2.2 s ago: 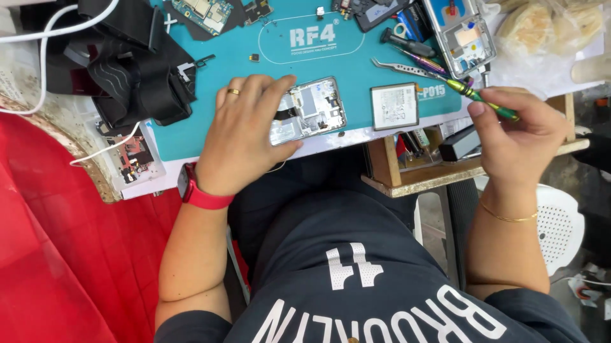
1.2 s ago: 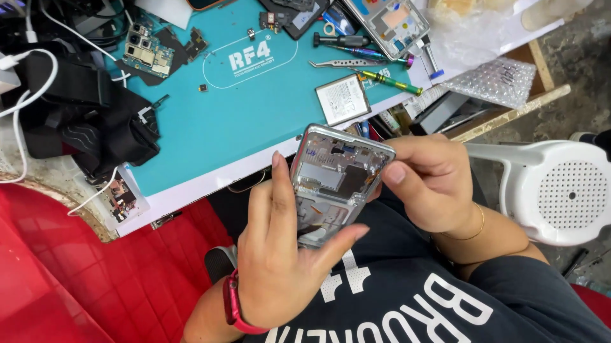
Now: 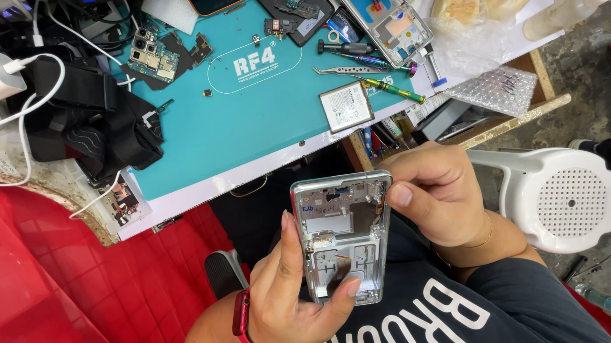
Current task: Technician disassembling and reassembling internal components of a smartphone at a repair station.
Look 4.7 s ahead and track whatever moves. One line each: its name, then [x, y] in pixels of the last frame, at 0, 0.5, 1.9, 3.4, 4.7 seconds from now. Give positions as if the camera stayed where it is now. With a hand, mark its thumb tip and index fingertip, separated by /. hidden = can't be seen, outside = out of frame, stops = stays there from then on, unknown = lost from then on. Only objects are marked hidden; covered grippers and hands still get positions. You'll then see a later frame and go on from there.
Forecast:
bare silver phone frame: [342, 238] [344, 237] [308, 213] [331, 207] [332, 209]
left hand: [355, 278]/[284, 218] [351, 265]/[287, 215] [306, 226]/[270, 179] [330, 233]/[278, 195] [331, 234]/[282, 198]
right hand: [392, 189]/[377, 195] [393, 194]/[385, 203] [365, 141]/[359, 139] [381, 196]/[384, 184] [380, 202]/[376, 195]

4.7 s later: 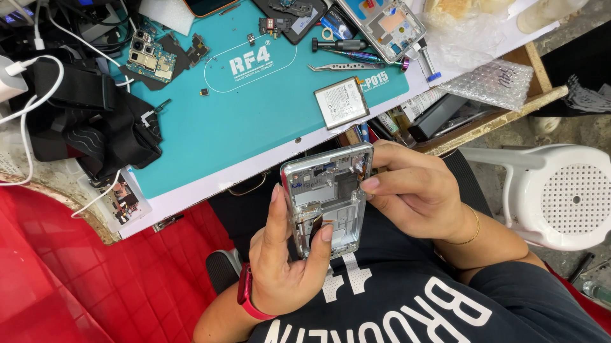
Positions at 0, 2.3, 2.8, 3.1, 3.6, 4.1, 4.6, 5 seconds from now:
green precision screwdriver: hidden hidden hidden hidden outside [513, 93] [477, 46] [426, 11]
left hand: [327, 228]/[276, 191] [222, 164]/[179, 133] [217, 166]/[174, 135] [212, 166]/[169, 136] [208, 152]/[178, 125] [215, 144]/[185, 120] [219, 148]/[191, 124] [221, 145]/[194, 121]

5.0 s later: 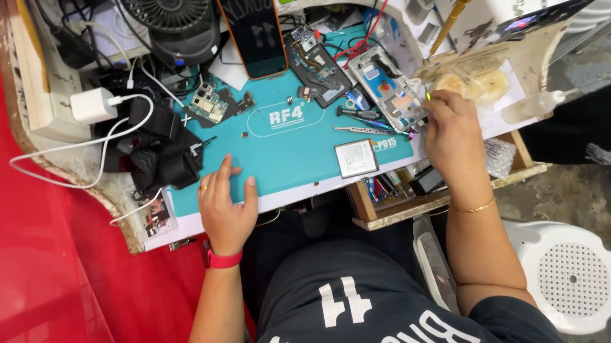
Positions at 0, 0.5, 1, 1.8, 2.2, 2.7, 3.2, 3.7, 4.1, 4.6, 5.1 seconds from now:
green precision screwdriver: [429, 97] [429, 101] [424, 108] [415, 123] stops
phone frame with blue film: [387, 88] [387, 88] [383, 89] [291, 184] [271, 172] [285, 170] [272, 150] [281, 167] stops
wooden-handled knife: hidden hidden hidden [381, 104] [381, 104] [389, 102] [409, 104] [325, 126] [336, 135] [334, 143] [333, 144]
left hand: [249, 179]/[232, 156] [252, 180]/[236, 159] [251, 180]/[236, 160] [249, 175]/[273, 161] [226, 173]/[241, 161] [239, 162]/[249, 156] [228, 153]/[238, 144] [243, 162]/[256, 156] [252, 167]/[269, 157] stops
right hand: [433, 115]/[425, 107] [427, 118]/[426, 107] [384, 116]/[411, 84] [322, 189]/[304, 156] [444, 103]/[441, 96] [410, 118]/[410, 107] [389, 126]/[393, 121] [299, 139]/[301, 141] [309, 143]/[310, 144] [312, 147]/[315, 147] [314, 147]/[316, 148]

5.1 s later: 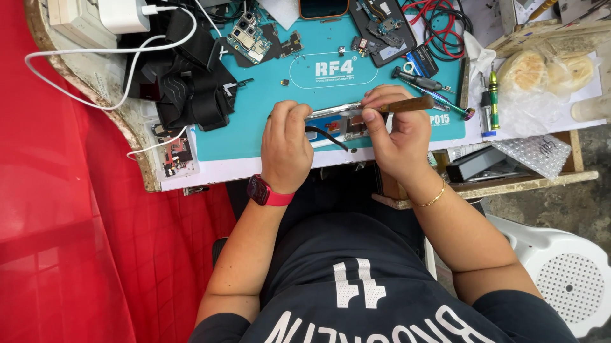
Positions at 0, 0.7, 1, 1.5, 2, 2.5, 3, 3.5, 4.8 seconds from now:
wooden-handled knife: [401, 106] [423, 101] [501, 75] [488, 78] [478, 73] [475, 87] stops
left hand: [292, 120]/[311, 112] [289, 120]/[306, 107] [290, 114]/[296, 99] [322, 153]/[301, 99] [322, 155]/[305, 104] [322, 153]/[309, 104] [317, 157]/[311, 106] [322, 145]/[308, 107] [280, 130]/[270, 94]
right hand: [367, 108]/[368, 110] [386, 104]/[386, 104] [511, 95]/[507, 88] [482, 93]/[484, 87] [481, 86]/[485, 75] [427, 135]/[440, 99] [474, 89]/[482, 71] [462, 97]/[464, 87] [315, 133]/[320, 132]

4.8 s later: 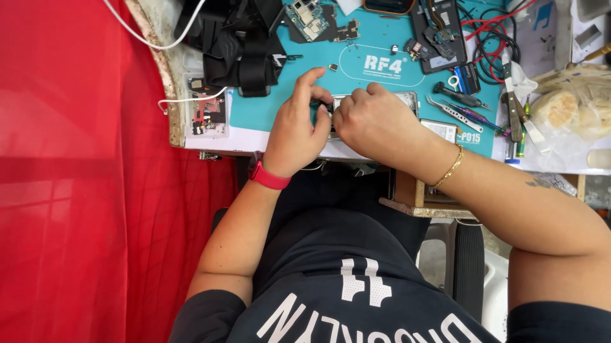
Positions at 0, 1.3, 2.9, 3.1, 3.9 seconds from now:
phone frame with blue film: [372, 114] [364, 117] [356, 119] [369, 115] [371, 114]
left hand: [319, 110]/[323, 70] [321, 107]/[320, 70] [319, 109]/[320, 91] [327, 111]/[320, 77] [328, 110]/[327, 75]
right hand: [350, 121]/[355, 121] [352, 107]/[348, 108] [364, 106]/[367, 112] unknown

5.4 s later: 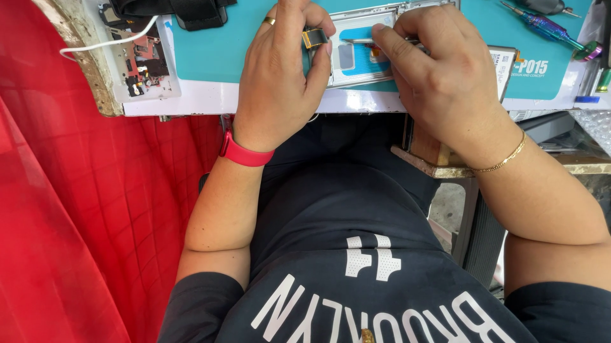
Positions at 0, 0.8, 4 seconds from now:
left hand: [321, 43]/[323, 24] [321, 49]/outside [324, 46]/[335, 26]
right hand: [392, 35]/[376, 25] [411, 39]/[402, 27] unknown

